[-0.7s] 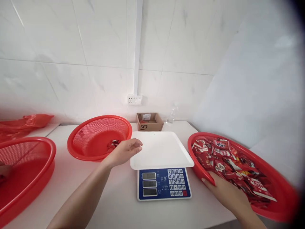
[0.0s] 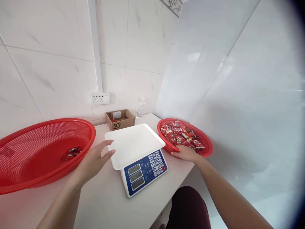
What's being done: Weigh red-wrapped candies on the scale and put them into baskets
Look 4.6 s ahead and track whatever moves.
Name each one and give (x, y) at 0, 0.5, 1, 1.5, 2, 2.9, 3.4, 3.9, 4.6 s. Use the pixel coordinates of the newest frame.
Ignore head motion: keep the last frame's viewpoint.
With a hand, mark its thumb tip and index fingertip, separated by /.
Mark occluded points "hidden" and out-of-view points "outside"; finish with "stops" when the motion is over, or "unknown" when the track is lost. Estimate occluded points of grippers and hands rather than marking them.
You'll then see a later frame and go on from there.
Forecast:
red candy packet with white logo: hidden hidden hidden hidden hidden hidden (179, 135) (144, 136) (136, 145)
left hand: (114, 149)/(112, 141) (126, 143)/(124, 137) (130, 140)/(128, 135) (129, 139)/(128, 135) (128, 139)/(128, 135) (129, 140)/(129, 135) (129, 139)/(129, 134) (126, 138)/(127, 132) (128, 145)/(129, 136)
right hand: (172, 152)/(172, 152) (182, 137)/(179, 136) (192, 146)/(191, 135) (192, 142)/(188, 135) (193, 131)/(189, 125) (189, 132)/(188, 131) (178, 137)/(179, 132) (148, 136)/(147, 128) (165, 132)/(163, 127)

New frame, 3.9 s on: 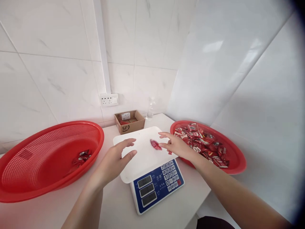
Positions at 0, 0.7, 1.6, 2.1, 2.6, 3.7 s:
red candy packet with white logo: (155, 145) (145, 156) stops
left hand: (134, 150)/(135, 141) (136, 158)/(137, 145) (139, 162)/(141, 148) (140, 165)/(142, 150) (140, 165)/(142, 150) (149, 175)/(152, 157)
right hand: (160, 144)/(158, 134) (180, 139)/(177, 132) (204, 154)/(204, 147) (205, 156)/(200, 150) (204, 137)/(205, 138) (157, 136)/(157, 134)

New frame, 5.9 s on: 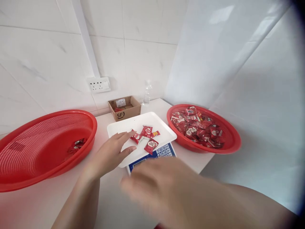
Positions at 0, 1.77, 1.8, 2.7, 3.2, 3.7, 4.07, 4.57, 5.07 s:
red and white candy packets: hidden hidden hidden (209, 125) (206, 133) (198, 127) (155, 137) stops
left hand: (135, 146)/(136, 132) (134, 152)/(136, 137) (134, 152)/(136, 136) (131, 152)/(133, 137) (131, 153)/(134, 138) (131, 153)/(133, 137) (131, 154)/(133, 138) (122, 139)/(124, 127) (119, 132)/(120, 126)
right hand: (150, 177)/(142, 174) (200, 131)/(201, 133) (201, 129)/(201, 132) (208, 118)/(208, 121) (198, 129)/(199, 131) (190, 125)/(193, 126) (146, 131)/(148, 132) (172, 127)/(172, 122) unknown

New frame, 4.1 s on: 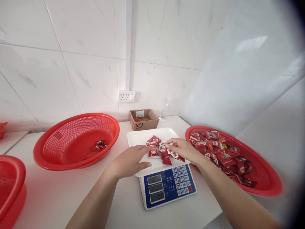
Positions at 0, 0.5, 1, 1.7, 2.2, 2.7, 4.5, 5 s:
red perforated plastic basket: (78, 140) (78, 140) (78, 140) (78, 140) (78, 140) (78, 140) (78, 140) (95, 147)
red perforated plastic basket: (10, 188) (10, 188) (10, 188) (10, 188) (10, 188) (10, 188) outside hidden
left hand: (152, 163)/(154, 148) (147, 147)/(148, 136) (146, 140)/(146, 134) (147, 141)/(147, 135) (147, 141)/(147, 135) (148, 142)/(147, 136) (17, 188)/(51, 168) (131, 162)/(134, 146)
right hand: (166, 145)/(167, 146) (193, 147)/(192, 141) unknown

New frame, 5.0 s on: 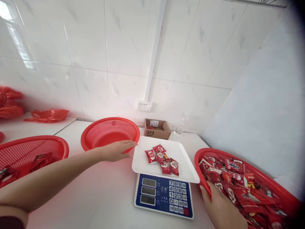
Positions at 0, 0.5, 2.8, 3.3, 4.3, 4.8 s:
red candy packet with white logo: (151, 155) (158, 158) hidden hidden hidden hidden
left hand: (132, 154)/(138, 145) (162, 165)/(164, 159) unknown
right hand: (206, 186)/(207, 184) (206, 186)/(207, 183) (208, 186)/(206, 179) (221, 194)/(219, 175) (182, 146)/(181, 143) (221, 190)/(226, 180)

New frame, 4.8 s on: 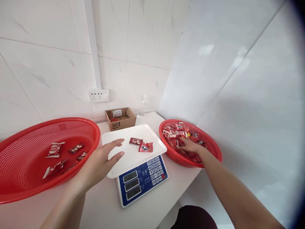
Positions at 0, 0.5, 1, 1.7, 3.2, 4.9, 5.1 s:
small orange-red candy: hidden (185, 129) (186, 132) (182, 130) (146, 138) stops
left hand: (123, 150)/(123, 140) (120, 151)/(121, 140) (122, 153)/(123, 142) (121, 155)/(123, 142) (123, 155)/(125, 143) (125, 163)/(128, 148) (126, 164)/(128, 148)
right hand: (178, 147)/(178, 139) (185, 134)/(184, 133) (185, 132)/(184, 132) (185, 129)/(182, 128) (145, 137)/(143, 133) (179, 147)/(174, 135) (178, 146)/(174, 132)

